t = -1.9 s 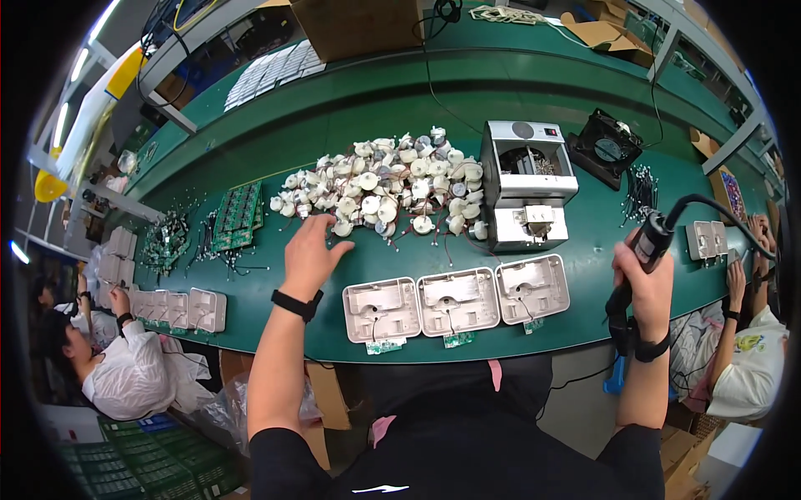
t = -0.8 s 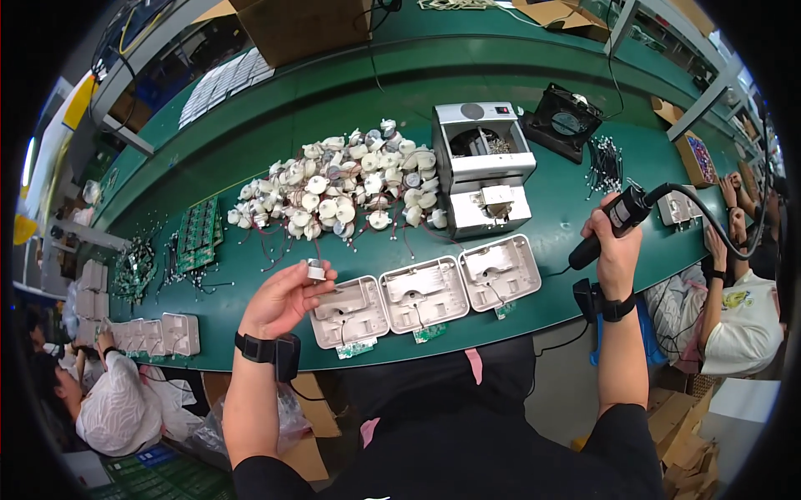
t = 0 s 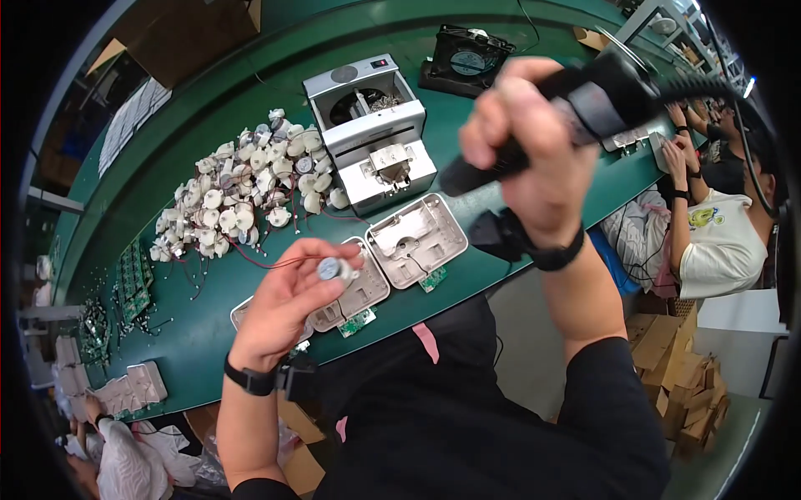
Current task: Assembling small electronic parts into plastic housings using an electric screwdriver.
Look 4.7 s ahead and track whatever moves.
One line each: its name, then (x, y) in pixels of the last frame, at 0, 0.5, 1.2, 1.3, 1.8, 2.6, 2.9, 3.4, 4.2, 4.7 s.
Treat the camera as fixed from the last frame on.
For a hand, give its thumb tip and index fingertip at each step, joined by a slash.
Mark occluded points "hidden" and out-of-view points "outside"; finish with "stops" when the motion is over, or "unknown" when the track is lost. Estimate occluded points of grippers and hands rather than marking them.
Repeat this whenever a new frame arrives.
black electric screwdriver: (551, 122) (533, 118) (540, 193) (514, 198) (461, 198) (493, 143) (449, 215) (430, 219) (483, 107) (580, 189)
small round motor with wires: (330, 269) (395, 268) (411, 249) stops
small round motor with wires: hidden hidden hidden hidden hidden hidden hidden (255, 230) (278, 198) (194, 182)
left hand: (340, 283)/(338, 253) (400, 283)/(391, 259) (405, 264)/(401, 244) (401, 269)/(404, 249) (402, 266)/(406, 254) (401, 291)/(372, 229) unknown
right hand: (499, 94)/(502, 95) (465, 108)/(465, 116) (476, 200)/(488, 174) (452, 207)/(467, 180) (405, 220)/(418, 198) (417, 144)/(425, 131) (389, 234)/(400, 207) (383, 231)/(394, 206) (424, 89)/(430, 88) (557, 173)/(538, 139)

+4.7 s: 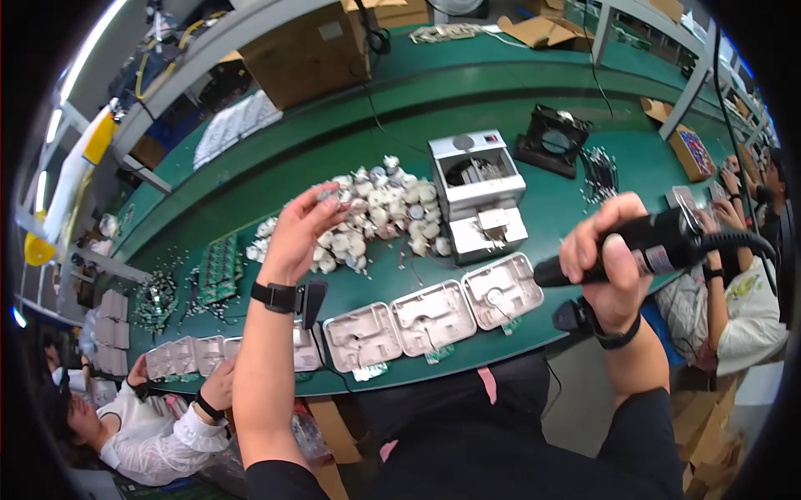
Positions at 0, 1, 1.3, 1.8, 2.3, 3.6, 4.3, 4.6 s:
black electric screwdriver: (626, 250) (592, 292) (595, 282) (619, 307) (592, 312) (526, 257) (481, 289) (451, 288)
small round motor with wires: (333, 199) (346, 319) (343, 327) (401, 321) (424, 328) (425, 317) (434, 314) (434, 314)
left hand: (336, 202)/(340, 192) (347, 293)/(369, 271) (348, 323)/(367, 304) (396, 307)/(409, 297) (431, 338)/(423, 323) (427, 325)/(423, 311) (416, 347)/(395, 291) (422, 351)/(406, 295)
right hand: (612, 239)/(604, 216) (650, 278)/(621, 240) (636, 286)/(608, 244) (617, 323)/(600, 271) (547, 336)/(547, 285) (479, 263)/(489, 247) (437, 299)/(445, 272) (411, 307)/(416, 282)

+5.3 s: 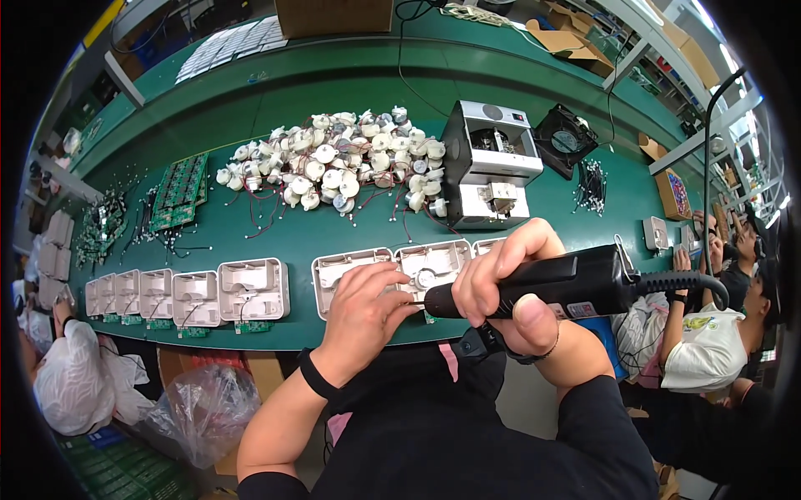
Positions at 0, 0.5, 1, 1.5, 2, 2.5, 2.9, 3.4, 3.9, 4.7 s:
black electric screwdriver: (544, 286) (475, 255) (462, 260) (540, 249) (389, 323) (368, 307) (360, 301) (389, 318) (531, 319) (573, 268)
white plastic housing with circuit board: (492, 250) (492, 250) (492, 250) (507, 257) (516, 262) (533, 266) (624, 253) (649, 229) stops
white plastic housing with circuit board: (433, 267) (433, 267) (433, 267) (433, 267) (428, 268) (448, 275) (574, 252) (617, 228) stops
white plastic housing with circuit board: (350, 280) (350, 280) (350, 280) (350, 280) (350, 280) (350, 280) (350, 280) (350, 280) (350, 280) (397, 286)
white plastic housing with circuit board: (253, 290) (253, 290) (253, 290) (253, 290) (253, 290) (253, 290) (253, 290) (253, 290) (253, 290) (315, 282)
small round motor with wires: hidden hidden hidden hidden hidden (521, 268) (618, 254) hidden hidden hidden
small round motor with wires: (425, 278) (425, 278) (425, 278) (425, 278) (417, 277) (437, 281) (568, 255) (615, 229) (621, 230) (621, 230)
left hand: (410, 313)/(408, 291) (407, 317)/(407, 256) (407, 313)/(408, 256) (415, 330)/(414, 260) (362, 322)/(353, 312) (333, 319)/(333, 306) (342, 319)/(338, 301) (369, 338)/(360, 330) (447, 344)/(421, 306) (357, 288)/(347, 298)
right hand: (529, 308)/(509, 261) (424, 272)/(437, 241) (412, 271)/(424, 244) (486, 256)/(498, 225) (466, 285)/(475, 287) (491, 290)/(492, 292) (598, 260)/(601, 268) (638, 224)/(643, 229) (528, 331)/(525, 287) (551, 254)/(570, 241)

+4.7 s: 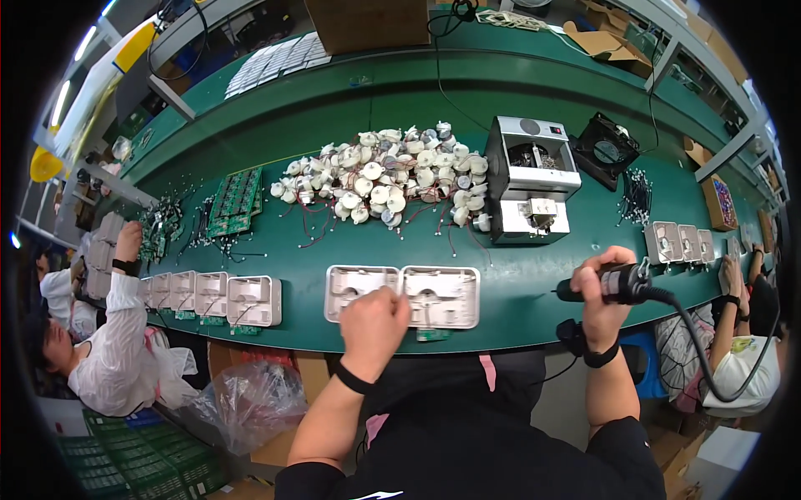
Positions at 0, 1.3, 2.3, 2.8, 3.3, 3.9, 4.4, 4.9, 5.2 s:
black electric screwdriver: (607, 286) (626, 271) (629, 279) (637, 271) (613, 180) (600, 268) (589, 270) (640, 226) (617, 206)
white plastic housing with circuit board: (441, 297) (521, 285) stops
white plastic housing with circuit board: (363, 291) (449, 287) stops
small round motor with wires: hidden (362, 207) (528, 292) (523, 282) (517, 288) stops
left hand: (403, 298)/(392, 307) (354, 216)/(355, 204) (514, 309)/(519, 278) (504, 302)/(512, 269) (493, 331)/(510, 283) (498, 320)/(499, 277) (501, 324)/(502, 269) stops
right hand: (586, 272)/(605, 259) (608, 256)/(623, 247) (604, 266)/(626, 256) (611, 260)/(630, 251) (592, 163)/(598, 156) (571, 256)/(585, 240) (555, 259)/(571, 247) (629, 202)/(633, 190) (594, 184)/(599, 178)

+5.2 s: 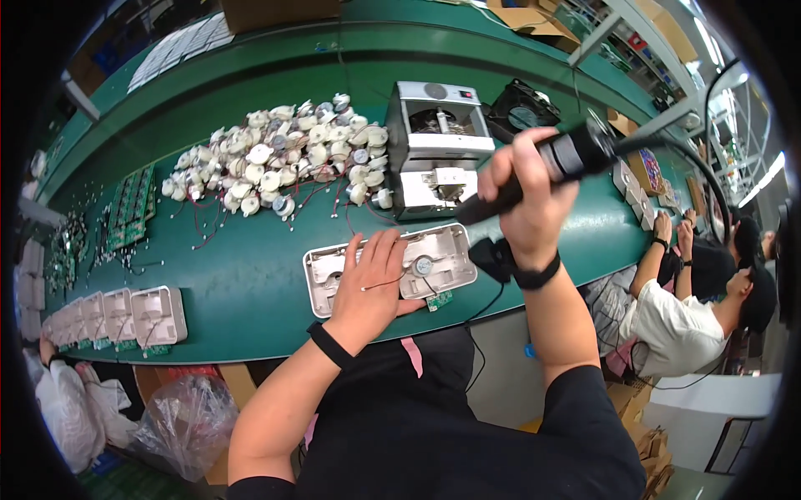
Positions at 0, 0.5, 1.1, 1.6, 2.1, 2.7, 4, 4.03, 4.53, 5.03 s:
black electric screwdriver: (541, 170) (480, 253) (574, 198) (533, 144) (583, 226) (576, 262) (442, 274) (436, 271) (399, 263) (568, 167)
small round motor with wires: (283, 205) (283, 205) (283, 205) (291, 216) (296, 204) (298, 285) (344, 280) (343, 280) (343, 279) (359, 284)
left hand: (416, 304)/(403, 244) (419, 304)/(406, 243) (384, 306)/(371, 243) (285, 229)/(282, 208) (294, 209)/(285, 205) (300, 285)/(298, 263) (343, 289)/(341, 267) (344, 289)/(342, 268) (343, 288)/(343, 269) (357, 293)/(355, 274)
right hand: (513, 146)/(518, 140) (436, 252)/(455, 226) (556, 172)/(554, 155) (517, 122)/(515, 125) (584, 209)/(570, 185) (577, 267)/(559, 223) (390, 297)/(409, 234) (381, 292)/(401, 233) (343, 273)/(362, 235) (531, 142)/(537, 133)

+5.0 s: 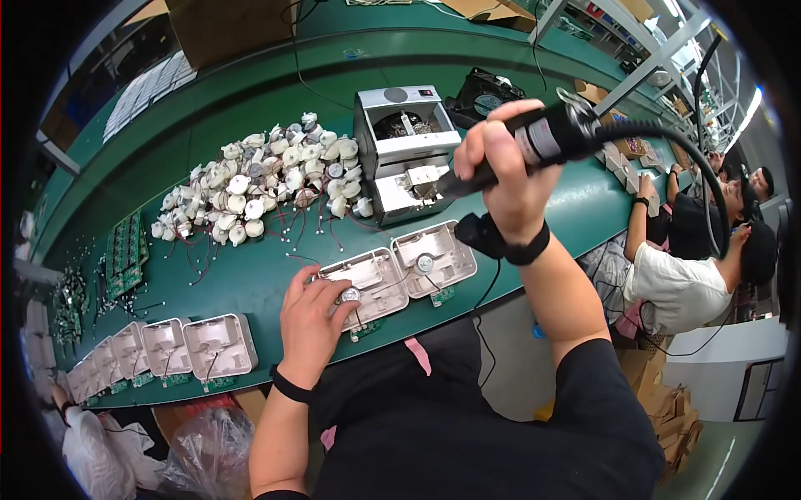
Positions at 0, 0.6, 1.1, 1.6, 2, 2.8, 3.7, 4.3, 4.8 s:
black electric screwdriver: (526, 147) (433, 258) (396, 273) (341, 279) (269, 329) (297, 323) (405, 289) (476, 258) (515, 214)
white plastic housing with circuit board: (433, 257) (433, 257) (433, 257) (433, 257) (479, 250) (550, 216) (606, 177) stops
white plastic housing with circuit board: (364, 287) (364, 287) (364, 287) (364, 287) (385, 275) (485, 226) (580, 179) stops
white plastic housing with circuit board: (220, 346) (220, 346) (220, 346) (220, 346) (220, 346) (220, 346) (220, 346) (220, 347) (332, 307)
white plastic housing with circuit board: (166, 347) (166, 347) (166, 347) (166, 347) (166, 347) (166, 347) (166, 347) (162, 350) (254, 314)
small round motor with wires: (350, 295) (369, 287) hidden hidden hidden hidden hidden hidden hidden
left hand: (351, 304)/(345, 286) (377, 297)/(363, 259) (375, 294)/(362, 257) (345, 340)/(329, 310) (341, 384)/(330, 347) (352, 378)/(346, 342) (426, 359)/(412, 328) (193, 355)/(184, 353) (299, 317)/(291, 325)
right hand: (485, 130)/(490, 120) (380, 275)/(391, 232) (350, 289)/(358, 257) (314, 325)/(335, 269) (409, 294)/(426, 273) (528, 240)/(528, 244) (518, 239)/(515, 219) (463, 253)/(471, 224) (505, 198)/(515, 181)

